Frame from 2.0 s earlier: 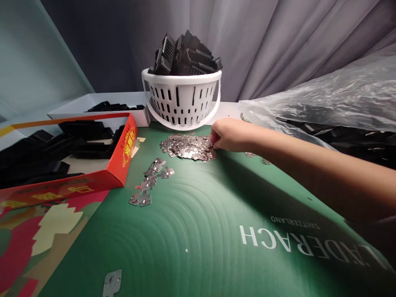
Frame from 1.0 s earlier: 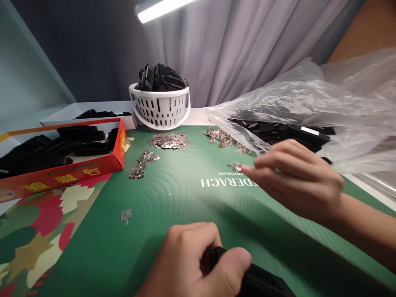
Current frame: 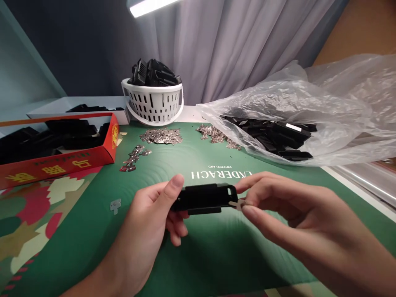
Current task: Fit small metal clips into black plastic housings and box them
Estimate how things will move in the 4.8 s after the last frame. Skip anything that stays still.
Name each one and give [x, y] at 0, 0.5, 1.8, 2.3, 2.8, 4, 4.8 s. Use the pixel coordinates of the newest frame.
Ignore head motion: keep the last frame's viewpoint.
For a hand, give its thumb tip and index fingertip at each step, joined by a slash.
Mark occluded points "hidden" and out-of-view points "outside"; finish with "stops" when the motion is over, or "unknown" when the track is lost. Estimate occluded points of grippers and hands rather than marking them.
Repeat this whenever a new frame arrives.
black plastic housing with white label: [203, 198] [210, 208] [250, 244] [263, 272] [248, 258] [244, 256] [243, 256]
left hand: [186, 175]/[187, 206] [198, 191]/[188, 221] unknown
right hand: [248, 205]/[260, 222] [249, 205]/[257, 219] [246, 190]/[216, 219] [235, 206]/[231, 267] [230, 254]/[231, 280] outside/[217, 266] [241, 282]/[212, 240]

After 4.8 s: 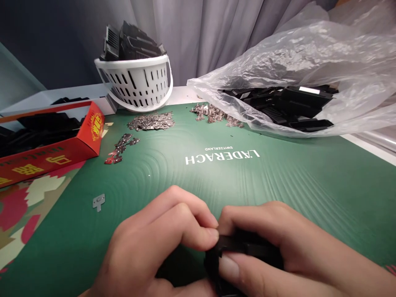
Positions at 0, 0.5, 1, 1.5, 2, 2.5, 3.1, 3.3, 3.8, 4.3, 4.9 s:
black plastic housing with white label: [244, 261] [247, 262] [246, 265] [253, 254] [246, 266] [242, 249] [245, 238] [247, 237] [253, 246] [259, 271] hidden
left hand: [224, 266]/[212, 252] [234, 276]/[211, 254] [230, 289]/[215, 248] unknown

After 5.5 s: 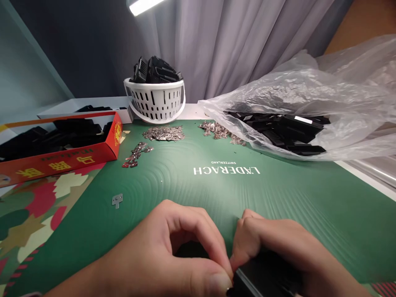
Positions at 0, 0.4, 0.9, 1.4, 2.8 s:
black plastic housing with white label: [266, 280] [265, 279] [250, 245] [245, 248] [222, 186]
left hand: [232, 290]/outside [233, 266]/[232, 281] [237, 287]/[215, 248] [225, 253]/[209, 253] [196, 190]/[186, 180]

